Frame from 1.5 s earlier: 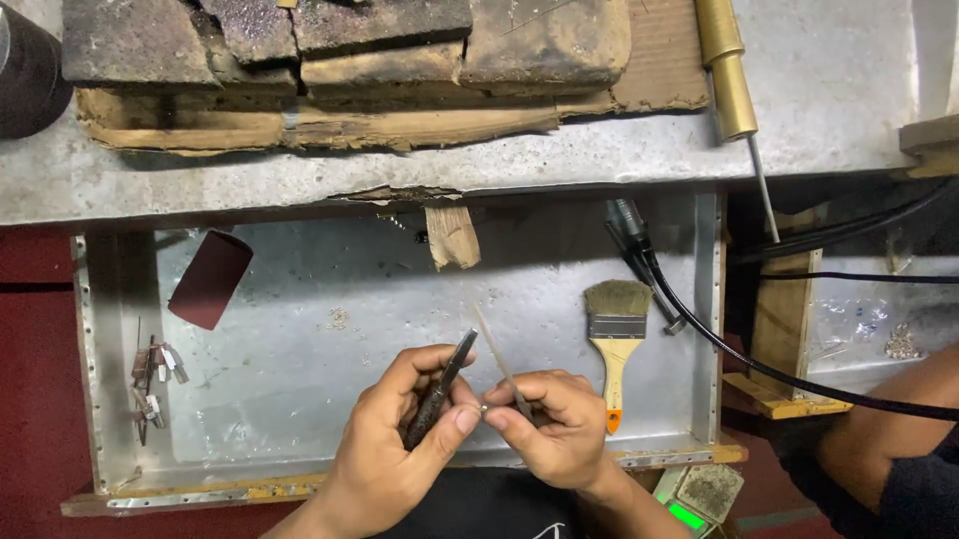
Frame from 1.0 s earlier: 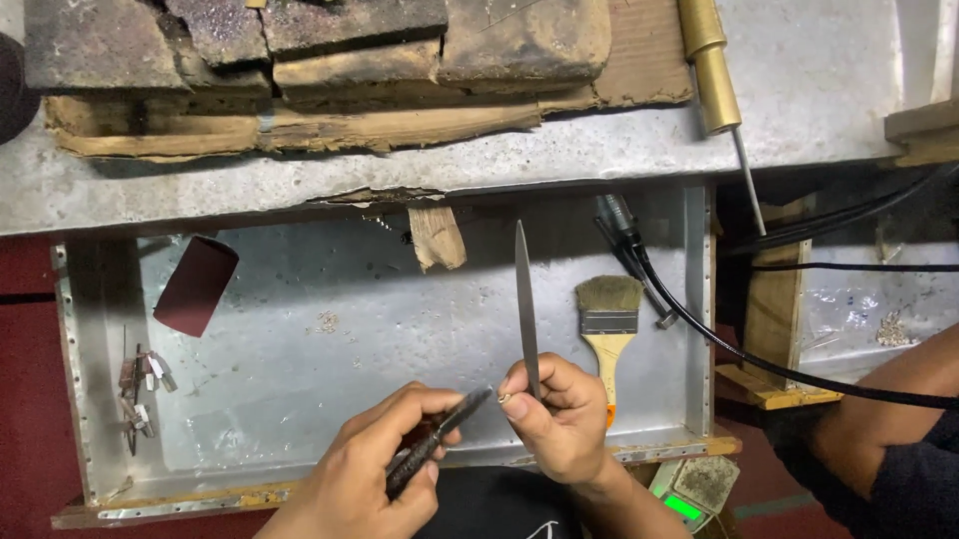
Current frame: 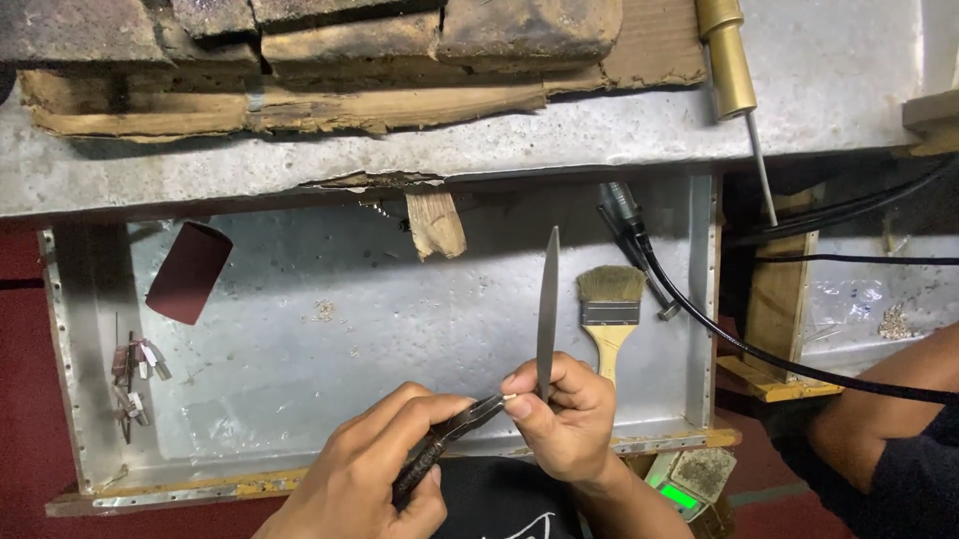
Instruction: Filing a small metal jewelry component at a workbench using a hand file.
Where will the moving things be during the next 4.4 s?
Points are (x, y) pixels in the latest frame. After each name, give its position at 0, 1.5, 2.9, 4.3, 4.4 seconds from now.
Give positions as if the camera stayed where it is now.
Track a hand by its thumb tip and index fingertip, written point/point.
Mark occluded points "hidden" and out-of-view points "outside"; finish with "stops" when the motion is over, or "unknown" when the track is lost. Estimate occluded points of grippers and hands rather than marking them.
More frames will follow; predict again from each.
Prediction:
steel hand file: (547, 317) (579, 296) (563, 294) (525, 295) (509, 289)
dark-handled pliers: (439, 440) (452, 461) (453, 461) (430, 307) (403, 293)
small metal jewelry component: (509, 397) (508, 393) (505, 393) (459, 284) (444, 256)
left hand: (432, 471)/(474, 407) (437, 505)/(485, 390) (443, 498)/(491, 394) (399, 346)/(436, 289) (377, 308)/(425, 256)
right hand: (511, 397)/(514, 388) (515, 398)/(517, 385) (516, 395)/(503, 380) (532, 351)/(525, 311) (525, 347)/(537, 308)

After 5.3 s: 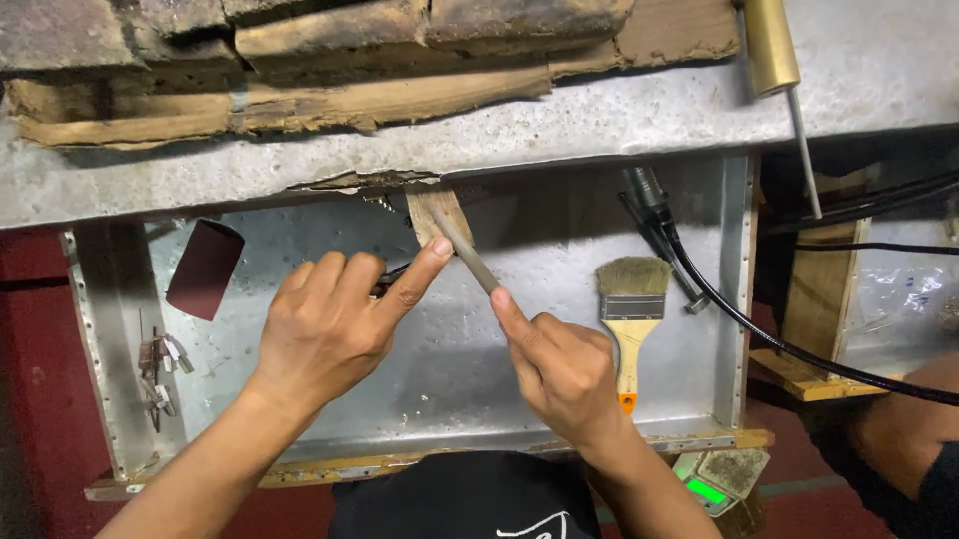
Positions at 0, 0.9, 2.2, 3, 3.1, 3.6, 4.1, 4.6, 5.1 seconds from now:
steel hand file: (475, 266) (487, 291) (486, 288) (489, 280) (485, 284) (478, 271) (482, 279) (477, 271) (482, 280)
right hand: (522, 317)/(503, 296) (535, 346)/(514, 326) (517, 341)/(512, 322) (515, 335)/(514, 311) (518, 340)/(513, 322) (527, 327)/(505, 309) (522, 331)/(509, 316) (499, 327)/(504, 286) (519, 339)/(514, 297)

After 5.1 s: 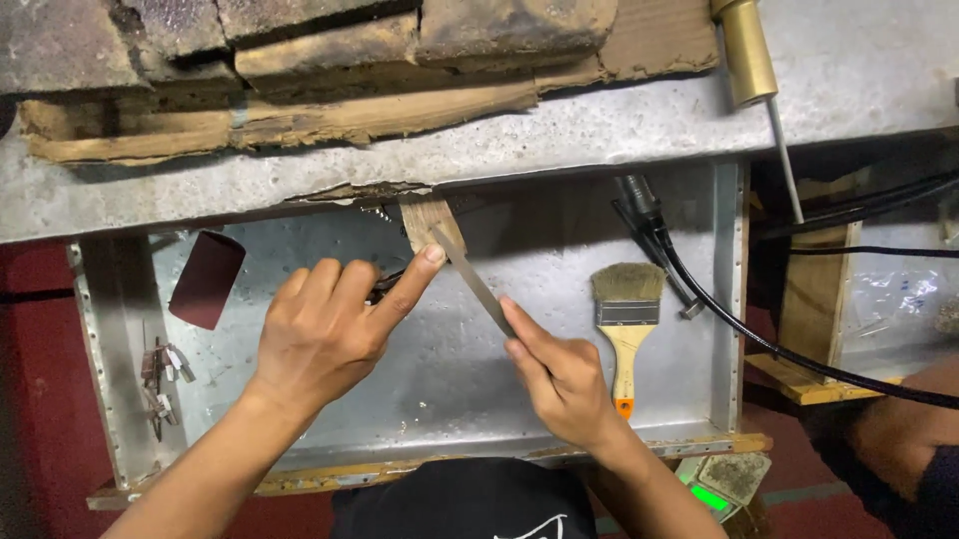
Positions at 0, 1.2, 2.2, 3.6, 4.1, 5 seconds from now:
steel hand file: (478, 289) (478, 289) (480, 292) (478, 283) (518, 290) (561, 292)
dark-handled pliers: (387, 284) (387, 289) (387, 292) (391, 292) (413, 328) (448, 424)
small metal jewelry component: hidden hidden hidden hidden (450, 273) (509, 377)
left hand: (364, 274)/(434, 251) (362, 280)/(435, 255) (369, 286)/(434, 255) (363, 287)/(435, 255) (429, 341)/(431, 274) (445, 441)/(484, 372)
right hand: (515, 346)/(510, 305) (510, 345)/(505, 301) (506, 343)/(504, 298) (508, 336)/(504, 292) (528, 343)/(539, 290) (522, 375)/(516, 368)

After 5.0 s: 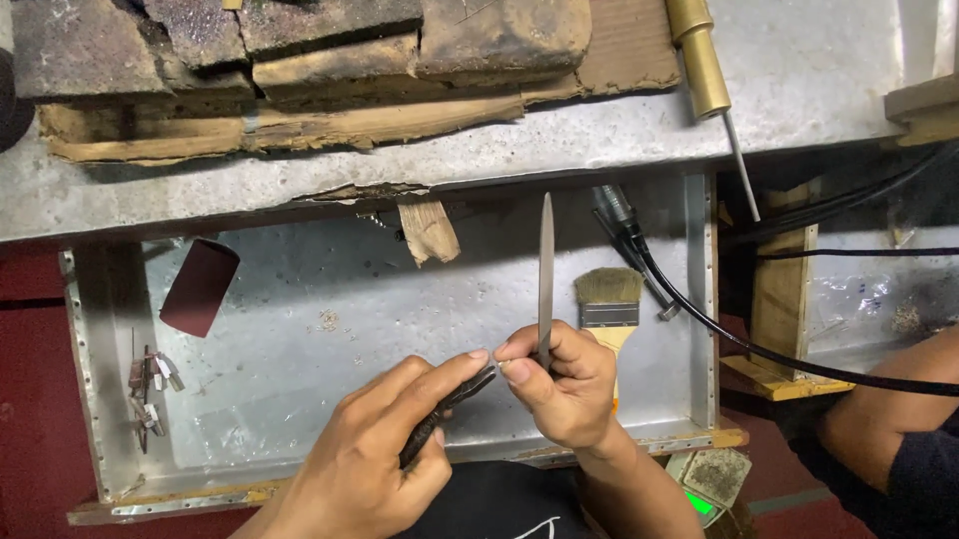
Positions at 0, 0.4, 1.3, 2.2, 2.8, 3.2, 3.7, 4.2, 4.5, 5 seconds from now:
steel hand file: (545, 284) (532, 281) (519, 277) (488, 314) (484, 275) (485, 304) (481, 294) (475, 300) (470, 295) (470, 305)
dark-handled pliers: (442, 409) (440, 404) (436, 413) (389, 294) (375, 311) (369, 277) (369, 280) (374, 288) stops
small metal jewelry component: (499, 364) (494, 359) (489, 351) (442, 258) (432, 262) (430, 247) stops
left hand: (439, 427)/(476, 357) (436, 421)/(472, 350) (429, 445)/(476, 355) (387, 293)/(430, 261) (391, 325)/(417, 260) (383, 294)/(429, 245) (382, 295)/(424, 242) (387, 298)/(424, 243) stops
right hand: (511, 362)/(505, 357) (504, 361)/(499, 358) (493, 362)/(484, 339) (517, 363)/(507, 323) (514, 350)/(511, 298) (519, 369)/(510, 325) (514, 357)/(506, 314) (496, 366)/(495, 323) (485, 368)/(489, 323) (482, 381)/(487, 333)

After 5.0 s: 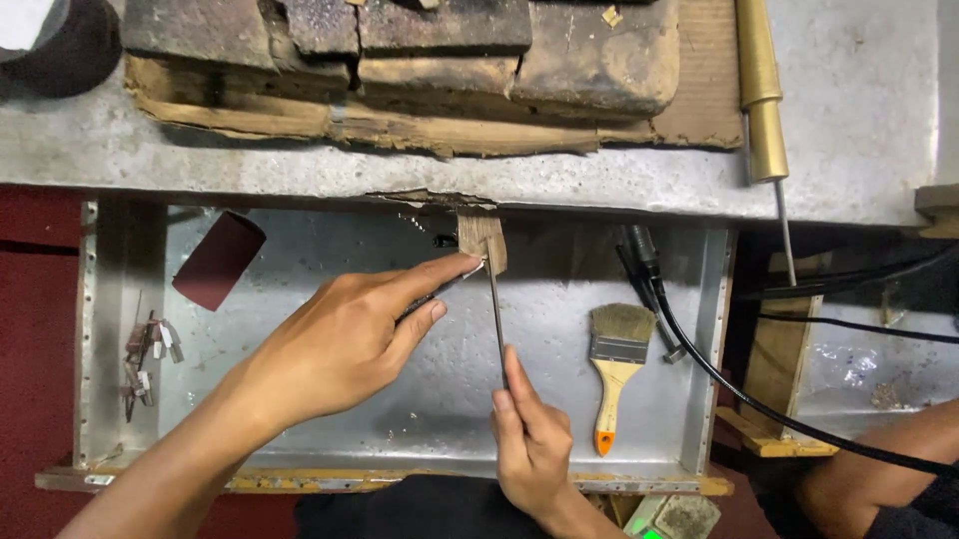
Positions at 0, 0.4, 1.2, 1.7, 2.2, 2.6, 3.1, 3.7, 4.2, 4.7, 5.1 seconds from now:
steel hand file: (499, 322) (494, 313) (528, 320) (573, 341) (560, 310) (517, 309) (499, 299) (498, 280) (530, 288) (492, 281) (493, 286)
dark-handled pliers: (424, 299) (424, 303) (430, 312) (452, 426) (454, 405) (417, 293) (421, 296) (427, 295) stops
small metal jewelry component: (484, 260) (485, 258) (488, 278) (525, 401) (517, 375) (486, 265) (486, 266) (485, 269) (490, 273) stops
left hand: (441, 311)/(478, 254) (444, 310)/(478, 252) (445, 334)/(474, 279) (443, 454)/(501, 399) (449, 425)/(495, 365) (403, 296)/(464, 258) (393, 289)/(469, 252) (399, 290)/(473, 254) stops
right hand: (500, 399)/(513, 353) (490, 389)/(507, 343) (535, 372)/(540, 327) (525, 402)/(526, 392) (525, 380)/(522, 367) (542, 377)/(547, 342) (528, 370)/(530, 346) (530, 345)/(528, 323) (547, 360)/(557, 331) (514, 351)/(521, 324) (515, 354)/(524, 324)

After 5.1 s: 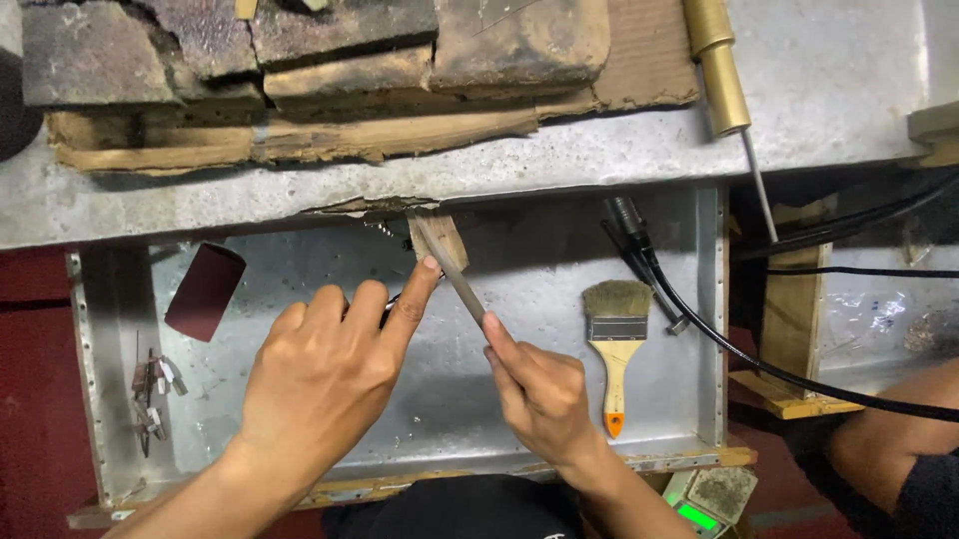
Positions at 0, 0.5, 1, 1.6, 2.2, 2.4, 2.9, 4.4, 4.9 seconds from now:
steel hand file: (460, 284) (484, 317) (476, 304) (483, 313) (461, 289) (478, 311) (460, 289) (566, 373) (582, 350)
dark-handled pliers: (390, 305) (390, 307) (391, 306) (388, 308) (387, 306) (389, 305) (386, 306) (426, 470) (366, 384)
small metal jewelry component: (448, 274) (449, 273) (447, 273) (447, 274) hidden hidden hidden (514, 453) hidden
left hand: (357, 311)/(430, 260) (360, 311)/(433, 260) (360, 306)/(430, 259) (354, 310)/(429, 259) (361, 307)/(429, 259) (365, 303)/(435, 256) (363, 305)/(430, 260) (416, 499)/(469, 441) (374, 414)/(399, 356)
right hand: (494, 350)/(493, 320) (517, 383)/(517, 352) (506, 362)/(506, 337) (514, 375)/(513, 349) (496, 354)/(492, 330) (511, 377)/(512, 351) (496, 357)/(494, 329) (520, 453)/(505, 440) (566, 364)/(551, 355)

